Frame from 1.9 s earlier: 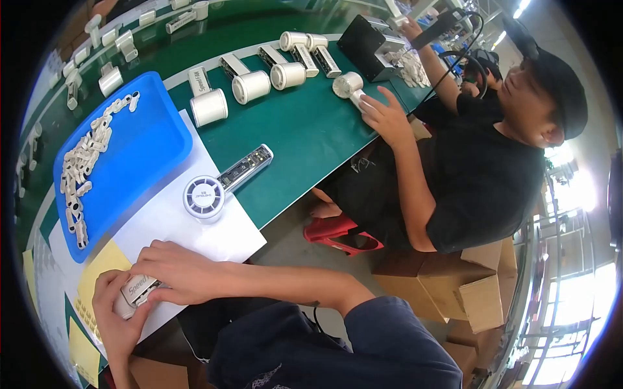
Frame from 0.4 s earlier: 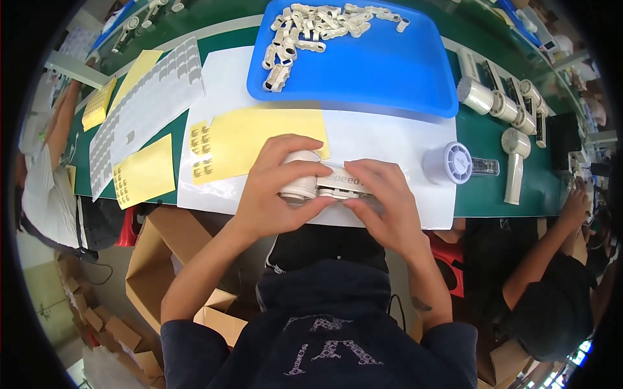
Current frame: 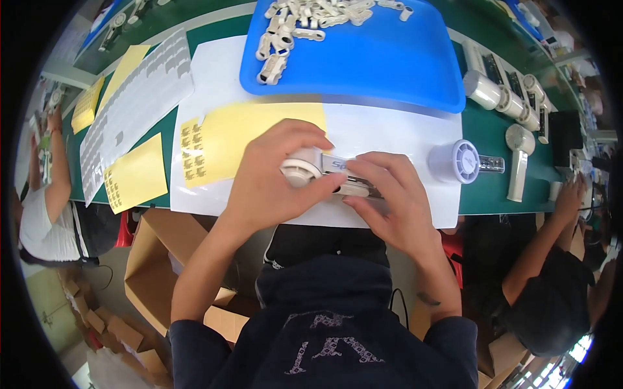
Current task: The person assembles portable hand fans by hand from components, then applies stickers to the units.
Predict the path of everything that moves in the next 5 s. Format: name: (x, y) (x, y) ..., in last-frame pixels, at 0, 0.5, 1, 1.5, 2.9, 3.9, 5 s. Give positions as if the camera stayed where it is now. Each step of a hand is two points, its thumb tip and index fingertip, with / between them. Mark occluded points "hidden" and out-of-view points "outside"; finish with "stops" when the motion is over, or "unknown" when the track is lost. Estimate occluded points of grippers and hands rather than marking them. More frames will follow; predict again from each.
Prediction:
white handheld fan: (326, 172) (382, 246) (392, 259) (331, 246) (346, 187) (336, 179) (518, 34)
small white button cover: (352, 191) (345, 209) (335, 232) (322, 260) (350, 193) hidden (509, 18)
left hand: (329, 185)/(328, 151) (297, 208)/(309, 139) (351, 210)/(340, 186) (294, 196)/(280, 139) (335, 197)/(345, 162) (293, 193)/(290, 148) (382, 178)/(366, 184)
right hand: (350, 199)/(356, 161) (392, 384)/(378, 320) outside/(370, 351) (359, 309)/(369, 256) (363, 200)/(359, 165) (357, 217)/(380, 150) (510, 37)/(498, 38)

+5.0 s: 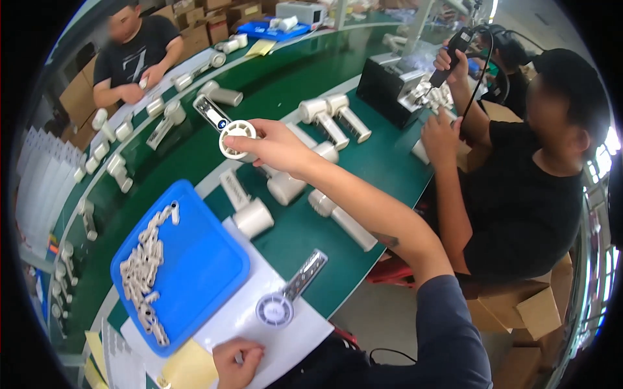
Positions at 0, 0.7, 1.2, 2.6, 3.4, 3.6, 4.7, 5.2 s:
white handheld fan: (226, 128) (247, 96) (241, 111) stops
white handheld fan: (341, 218) (341, 218) (341, 218) (223, 357) (219, 385) stops
small white button cover: hidden hidden hidden hidden (204, 356) (221, 344) (209, 356) (205, 372)
left hand: (256, 346)/(256, 351) (261, 347)/(257, 348) (276, 331)/(271, 335) (235, 359)/(211, 341) (195, 357)/(181, 338) (199, 361)/(193, 355) (195, 361)/(188, 353) (199, 372)/(188, 364)
right hand: (224, 144)/(233, 141) (242, 118)/(253, 98) (312, 182)/(322, 156) (180, 242)/(173, 238) (216, 364)/(203, 358) (219, 373)/(209, 358) (228, 369)/(215, 357) (231, 374)/(214, 370)

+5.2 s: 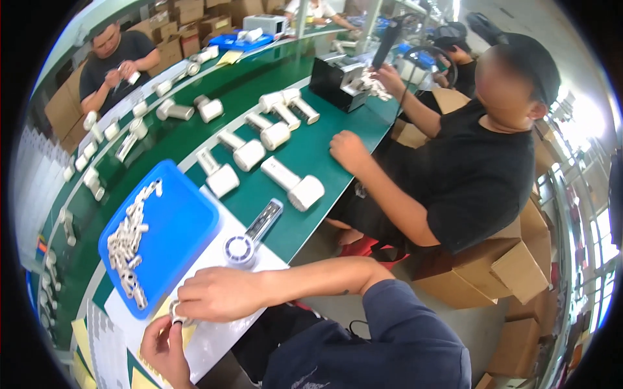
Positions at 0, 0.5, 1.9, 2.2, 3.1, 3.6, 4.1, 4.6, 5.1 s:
white handheld fan: (181, 311) (175, 313) (207, 316) (207, 317) (202, 310) (194, 183) (215, 93) (196, 107) (196, 107)
white handheld fan: (242, 150) (242, 150) (242, 150) (242, 150) (242, 150) (242, 150) (242, 150) (252, 146) (134, 264)
small white button cover: (179, 319) (203, 288) (226, 307) (225, 304) hidden hidden hidden hidden hidden
left hand: (174, 325)/(164, 316) (196, 316)/(173, 295) (224, 311)/(212, 307) (222, 308)/(210, 296) (213, 309)/(199, 295) (210, 265)/(200, 253) (238, 271)/(239, 279) (238, 267)/(236, 273) (196, 272)/(141, 248)
right hand: (202, 316)/(186, 309) (215, 286)/(201, 281) (235, 300)/(210, 287) (235, 298)/(213, 286) (234, 300)/(205, 276) (224, 188)/(220, 159) (216, 100)/(231, 91) (245, 144)/(243, 117) (159, 213)/(164, 168)

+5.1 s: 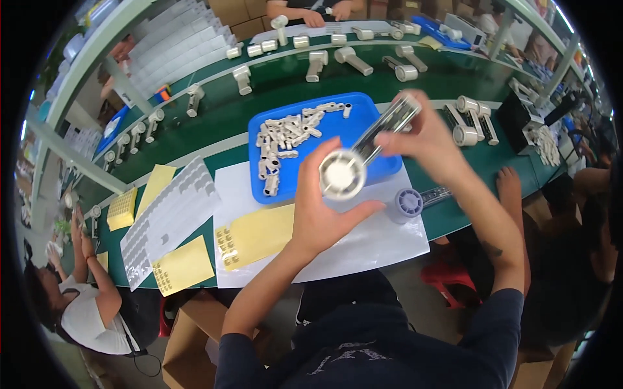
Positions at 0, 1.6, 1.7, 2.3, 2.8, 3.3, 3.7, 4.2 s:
white handheld fan: (363, 153) (317, 227) (318, 227) (318, 225) (325, 241) (331, 247) (331, 244) (355, 175)
small white button cover: hidden (340, 209) (340, 212) (337, 216) (342, 234) (340, 241) (339, 239) (367, 170)
left hand: (369, 198)/(331, 147) (331, 235)/(326, 209) (331, 234)/(326, 209) (328, 229)/(325, 214) (329, 241)/(331, 228) (334, 243)/(337, 225) (334, 241)/(336, 220) (359, 193)/(336, 160)
right hand: (378, 131)/(390, 100) (352, 212)/(339, 201) (352, 214)/(339, 202) (348, 218)/(340, 211) (347, 235)/(341, 213) (352, 247)/(341, 219) (349, 242)/(340, 214) (366, 229)/(376, 160)

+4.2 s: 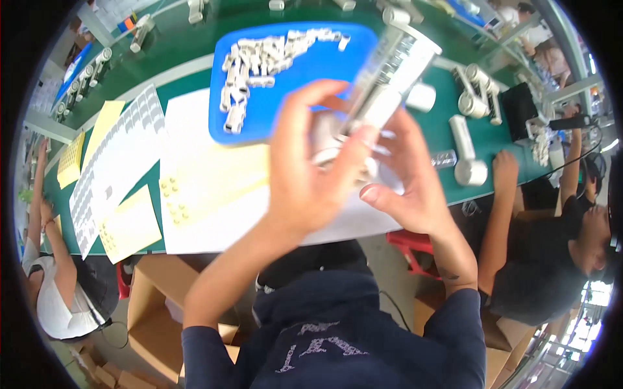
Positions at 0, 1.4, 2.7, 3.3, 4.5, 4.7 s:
white handheld fan: (370, 112) (426, 22) stops
white handheld fan: (421, 95) (437, 86) (309, 171) (301, 181) (313, 169) (311, 160)
small white button cover: hidden hidden (316, 71) (289, 153) (320, 164) (315, 153)
left hand: (365, 140)/(338, 87) (336, 143)/(336, 133) (296, 196)/(297, 150) (276, 159)/(276, 140) (305, 176)/(310, 154) (302, 174)/(308, 150)
right hand: (362, 190)/(389, 100) (447, 100)/(455, 90) (328, 78)/(323, 66) (310, 170)/(305, 150) (327, 171)/(330, 162) (323, 166)/(327, 156)

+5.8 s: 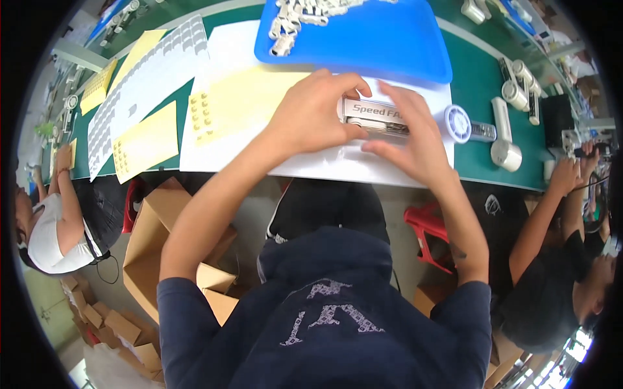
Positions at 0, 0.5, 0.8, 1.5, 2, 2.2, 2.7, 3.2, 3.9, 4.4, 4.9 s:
white handheld fan: (365, 113) (500, 54) (506, 39) stops
white handheld fan: hidden hidden hidden hidden (493, 61) (493, 61) (493, 61) (493, 61) (493, 61) (478, 35) (429, 92)
small white button cover: (366, 124) (509, 38) (504, 30) hidden hidden hidden hidden hidden hidden hidden hidden
left hand: (363, 127)/(360, 97) (451, 95)/(443, 75) (418, 130)/(412, 131) (398, 130)/(392, 131) (387, 111)/(377, 111) (389, 113)/(379, 111) (383, 113)/(373, 112) (393, 120)/(383, 117) (411, 131)/(401, 129) (402, 117)/(396, 94) (404, 123)/(415, 74)
right hand: (374, 140)/(390, 85) (509, 81)/(496, 58) (510, 43)/(508, 50) (511, 68)/(513, 63) (530, 233)/(532, 232) (565, 254)/(564, 234) (541, 377)/(536, 372) (525, 125)/(517, 110) (551, 41)/(542, 32) (459, 38)/(468, 21) (458, 75)/(444, 48)

